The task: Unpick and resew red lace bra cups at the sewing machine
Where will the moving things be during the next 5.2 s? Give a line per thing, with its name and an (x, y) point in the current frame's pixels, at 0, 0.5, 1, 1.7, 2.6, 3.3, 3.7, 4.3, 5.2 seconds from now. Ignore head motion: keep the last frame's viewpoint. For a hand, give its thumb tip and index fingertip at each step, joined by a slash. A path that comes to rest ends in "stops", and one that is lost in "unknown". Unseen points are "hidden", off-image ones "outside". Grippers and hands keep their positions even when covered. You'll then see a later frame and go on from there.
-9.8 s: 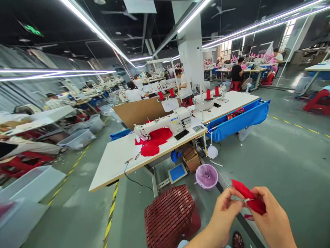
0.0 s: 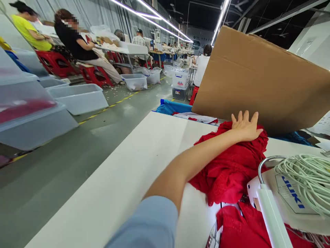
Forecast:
red fabric bundle tied with white string: (246, 136) (245, 144) stops
loose pile of red lace cups: (224, 169) (205, 168) (156, 156) (156, 168) (156, 168) (156, 168) (156, 168) (156, 168) (163, 166)
red lace bra cup: (242, 231) (242, 231) (242, 239) (239, 235) (210, 245) (199, 235) (203, 239) outside outside
red-handled thread snips: (213, 238) (213, 238) (213, 238) (194, 239) outside stops
left hand: (262, 132)/(254, 119) (210, 177)/(216, 152) (161, 161)/(173, 137) outside/(179, 229) outside outside outside outside (163, 167)/(175, 153)

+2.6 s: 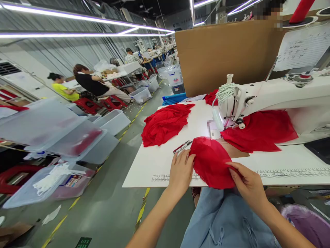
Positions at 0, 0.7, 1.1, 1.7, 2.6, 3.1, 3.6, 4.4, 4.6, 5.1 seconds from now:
red lace bra cup: (212, 162) (204, 158) (205, 158) (204, 158) (206, 156) (207, 164) (198, 165) (198, 165) (198, 158) (191, 156)
red lace bra cup: (249, 141) (250, 155) (249, 158) (246, 162) (240, 161) (243, 163) (230, 162) (230, 161) (232, 160) (219, 160)
red-handled thread snips: (182, 147) (182, 147) (182, 147) (182, 147) (182, 147) (182, 147) (181, 145) (250, 186) (290, 165) (281, 155)
left hand: (189, 161)/(195, 155) (188, 163)/(200, 155) (196, 163)/(196, 158) (186, 146)/(185, 149) (166, 120)/(171, 114) (208, 198)/(211, 175) (179, 149)/(177, 147) (232, 192)/(233, 182) (221, 182)/(222, 164) (188, 162)/(193, 160)
right hand: (231, 169)/(223, 164) (252, 167)/(246, 166) (268, 161)/(267, 160) (249, 175)/(247, 170) (244, 176)/(238, 162) (243, 169)/(241, 147) (230, 171)/(221, 165) (244, 179)/(234, 178) (276, 162)/(269, 166) (280, 157)/(280, 146)

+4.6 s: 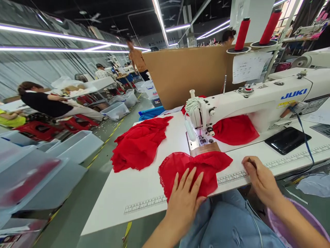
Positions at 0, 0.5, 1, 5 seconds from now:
red lace bra cup: (175, 174) (170, 173) (158, 173) (143, 180)
red lace bra cup: (209, 168) (197, 170) (191, 174) (189, 168)
red-handled thread snips: (251, 163) (250, 153) (255, 155) (255, 155)
left hand: (203, 194)/(202, 173) (167, 180)/(173, 176) (141, 187)/(153, 175) unknown
right hand: (244, 162)/(241, 166) (249, 155)/(249, 145) (210, 161)/(208, 162) outside

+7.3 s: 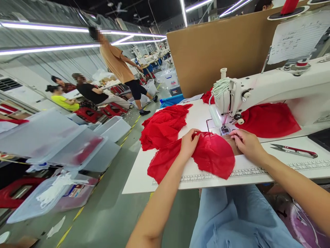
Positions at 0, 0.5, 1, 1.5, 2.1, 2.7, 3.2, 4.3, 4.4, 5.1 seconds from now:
red lace bra cup: (214, 154) (213, 151) (213, 152) (219, 166) (220, 172) (219, 168) (217, 171) (217, 170) (217, 171) (214, 171)
red-handled thread snips: (295, 151) (295, 151) (295, 151) (295, 151) (295, 151) (295, 151) (295, 151) (257, 147) (244, 148) (244, 149)
left hand: (198, 135)/(200, 134) (195, 130)/(196, 134) (196, 133)/(198, 131) (224, 162)/(220, 153) (215, 152)/(216, 144) (222, 145)/(220, 148) (225, 151)/(225, 150) (224, 138)/(221, 143) (225, 139)/(221, 143) (215, 144)/(212, 149)
right hand: (235, 136)/(229, 136) (229, 137)/(227, 135) (228, 140)/(228, 140) (232, 143)/(235, 144) (230, 152)/(232, 153) (235, 142)/(236, 146) (231, 139)/(231, 144) (258, 149)/(253, 148) (246, 149)/(241, 148) (245, 151)/(239, 147)

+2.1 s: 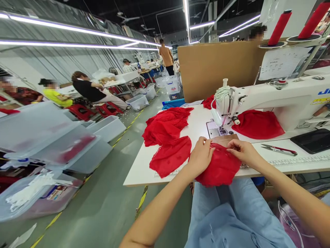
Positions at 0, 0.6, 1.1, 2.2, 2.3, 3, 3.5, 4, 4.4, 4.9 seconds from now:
red lace bra cup: (218, 166) (217, 161) (216, 163) (216, 161) (216, 162) (214, 158) (215, 162) (215, 163) (215, 160) (212, 159)
red-handled thread snips: (280, 150) (280, 150) (280, 150) (249, 145) (239, 146) (239, 147) (262, 149) (271, 150) stops
left hand: (214, 149)/(214, 143) (220, 142)/(219, 146) (223, 149)/(223, 148) (223, 135)/(219, 141) (223, 135)/(219, 141) (215, 138)/(212, 144) (205, 143)/(210, 146) (215, 142)/(216, 142) (212, 136)/(213, 139) (208, 136)/(210, 139)
right hand: (227, 149)/(228, 151) (232, 140)/(232, 144) (228, 137)/(228, 142) (250, 146)/(246, 146) (240, 146)/(236, 146) (239, 147)/(234, 145) (253, 148)/(249, 143) (219, 141)/(218, 143) (225, 143)/(225, 142) (220, 142)/(220, 147)

